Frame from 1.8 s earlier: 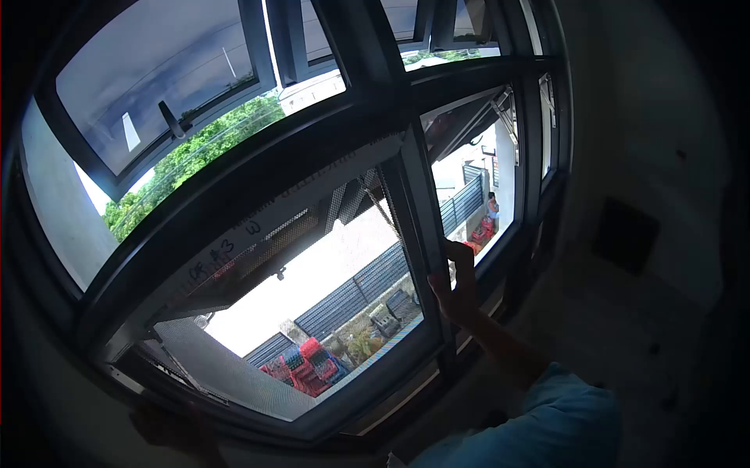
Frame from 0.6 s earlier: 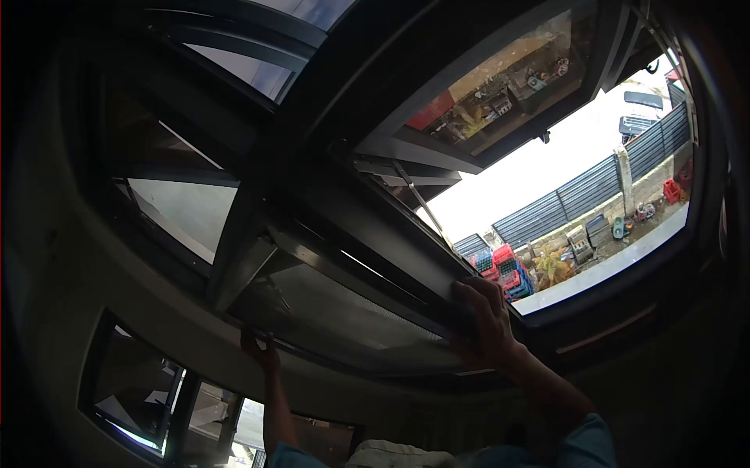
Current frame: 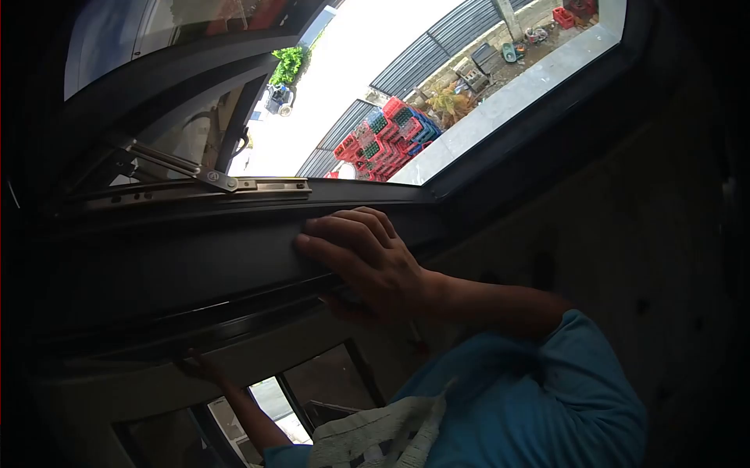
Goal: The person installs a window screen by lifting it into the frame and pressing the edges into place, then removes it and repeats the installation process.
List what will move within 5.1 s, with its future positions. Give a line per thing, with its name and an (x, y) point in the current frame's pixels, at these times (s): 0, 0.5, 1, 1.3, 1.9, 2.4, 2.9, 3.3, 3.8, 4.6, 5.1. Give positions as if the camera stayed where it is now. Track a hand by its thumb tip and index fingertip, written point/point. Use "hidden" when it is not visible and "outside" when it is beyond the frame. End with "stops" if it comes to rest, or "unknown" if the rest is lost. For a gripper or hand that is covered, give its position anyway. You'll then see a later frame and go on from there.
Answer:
dark-framed mesh window screen: (199, 336) (208, 335) (205, 334) (199, 335) (211, 320) (213, 323) (214, 323) (201, 309) (198, 310) (198, 277) hidden
left hand: (188, 349)/(172, 354) (187, 349)/(173, 354) (186, 349)/(172, 354) (189, 349)/(172, 353) (193, 347)/(173, 356) (192, 348)/(172, 355) (192, 348)/(172, 355) (194, 346)/(173, 356) (193, 347)/(173, 357) (190, 400)/(179, 387) (169, 347)/(147, 338)
right hand: (331, 293)/(306, 237) (335, 291)/(315, 244) (334, 299)/(330, 292) (343, 300)/(336, 286) (328, 296)/(322, 273) (328, 297)/(325, 277) (328, 293)/(330, 280) (330, 297)/(332, 273) (327, 293)/(326, 269) (453, 275)/(485, 254) unknown

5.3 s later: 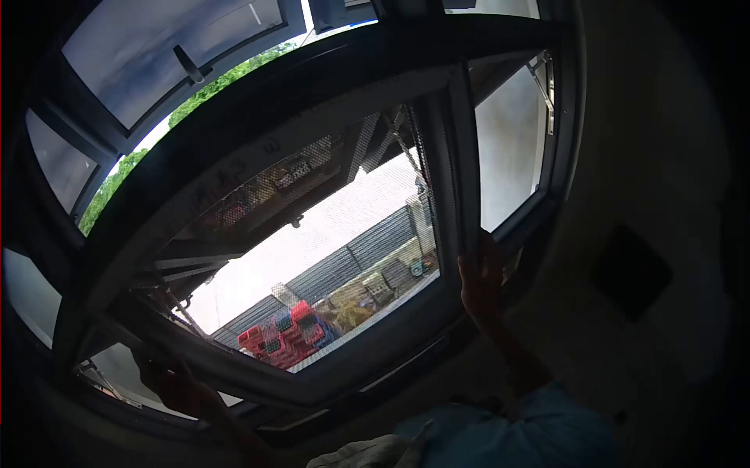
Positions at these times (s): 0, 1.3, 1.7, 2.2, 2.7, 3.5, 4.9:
dark-framed mesh window screen: (311, 240) (287, 275) (293, 278) (307, 300) (312, 308) (306, 304) (280, 323)
left hand: (167, 352)/(145, 345) (190, 353)/(142, 349) (192, 353)/(144, 346) (184, 359)/(144, 358) (187, 362)/(147, 359) (184, 365)/(148, 363) (187, 350)/(145, 353)
right hand: (467, 257)/(483, 234) (463, 242)/(473, 221) (462, 236)/(476, 217) (455, 239)/(469, 221) (452, 241)/(470, 221) (451, 244)/(467, 225) (452, 248)/(467, 229)

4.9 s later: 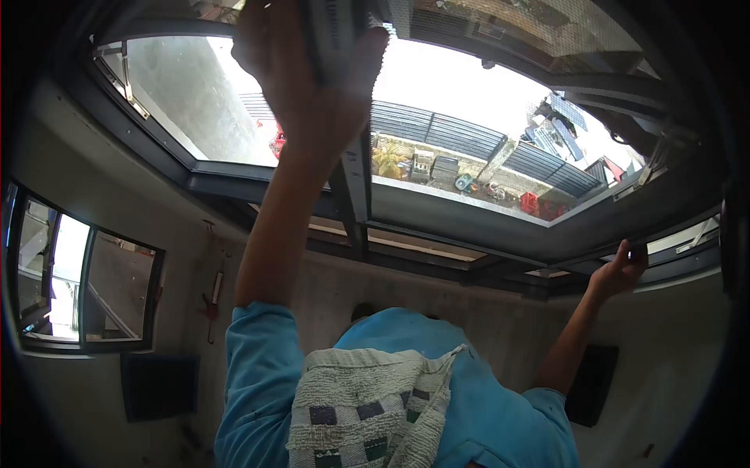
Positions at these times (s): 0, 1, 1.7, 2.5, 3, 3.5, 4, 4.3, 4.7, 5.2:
dark-framed mesh window screen: (504, 135) (599, 126) (575, 111) (566, 130) (548, 159) (560, 163) (563, 147) (569, 129) (604, 115) (653, 145)
left hand: (395, 36)/outside (349, 21)/outside (287, 32)/(225, 14) (279, 22)/(230, 16) (274, 9)/(230, 3) outside (295, 19)/(223, 21) (287, 25)/(216, 20) (311, 23)/(239, 9) (344, 32)/outside
right hand: (626, 240)/(639, 241) (624, 250)/(643, 243) (624, 246)/(644, 242) (624, 245)/(639, 241) (620, 250)/(632, 244) (622, 250)/(632, 244) (624, 252)/(635, 242) (641, 241)/(653, 235) (664, 237)/(679, 229) unknown

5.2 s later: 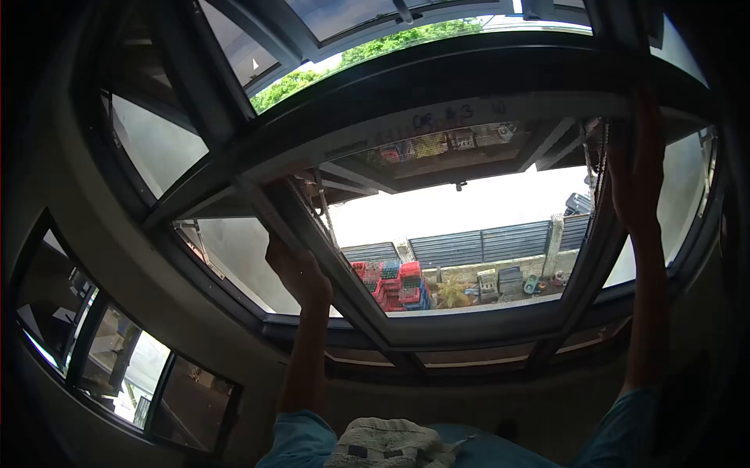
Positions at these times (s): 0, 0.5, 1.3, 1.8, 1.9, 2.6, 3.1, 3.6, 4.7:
dark-framed mesh window screen: (451, 228) (409, 226) (444, 209) (430, 219) (448, 233) (383, 278) (386, 293) (355, 316) (338, 303)
left hand: (302, 251)/(278, 228) (308, 249)/(269, 229) (282, 237)/(254, 214) (319, 242)/(270, 216) (314, 245)/(264, 222) (322, 247)/(273, 228) (396, 359)/(396, 362) (394, 348)/(395, 355) (380, 349)/(380, 353)
right hand: (610, 139)/(634, 90) (630, 107)/(642, 68) (654, 116)/(661, 86) (633, 111)/(640, 78) (646, 107)/(647, 78) (355, 90)/(345, 47) (245, 187)/(248, 147) (249, 182)/(246, 138) (254, 185)/(246, 145)

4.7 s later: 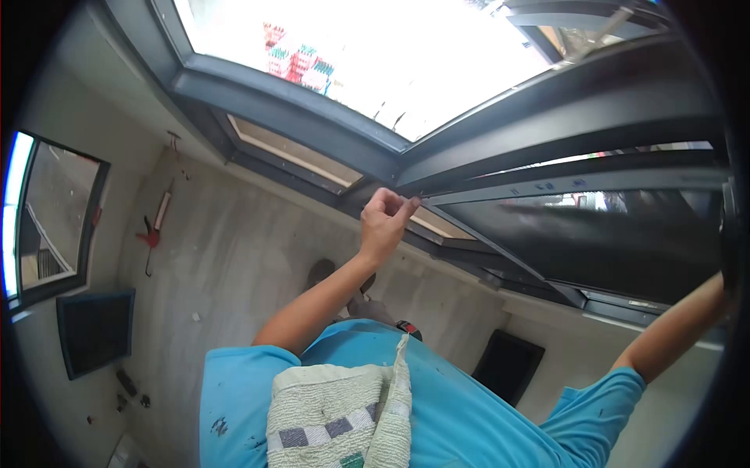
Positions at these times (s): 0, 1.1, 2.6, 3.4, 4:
dark-framed mesh window screen: (609, 234) hidden (650, 231) (614, 236) (610, 235)

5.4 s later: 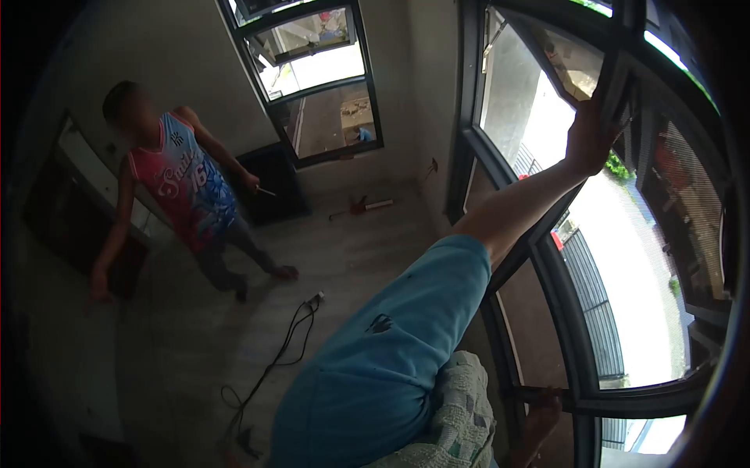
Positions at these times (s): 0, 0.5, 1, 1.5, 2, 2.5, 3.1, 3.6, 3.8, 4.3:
dark-framed mesh window screen: (645, 252) (666, 256) (694, 275) (677, 277) hidden hidden (540, 366) (594, 362) (628, 285) (546, 22)
left hand: (613, 131)/(596, 91) (614, 120)/(600, 87) (618, 46)/(609, 27) (600, 38)/(597, 24) unknown

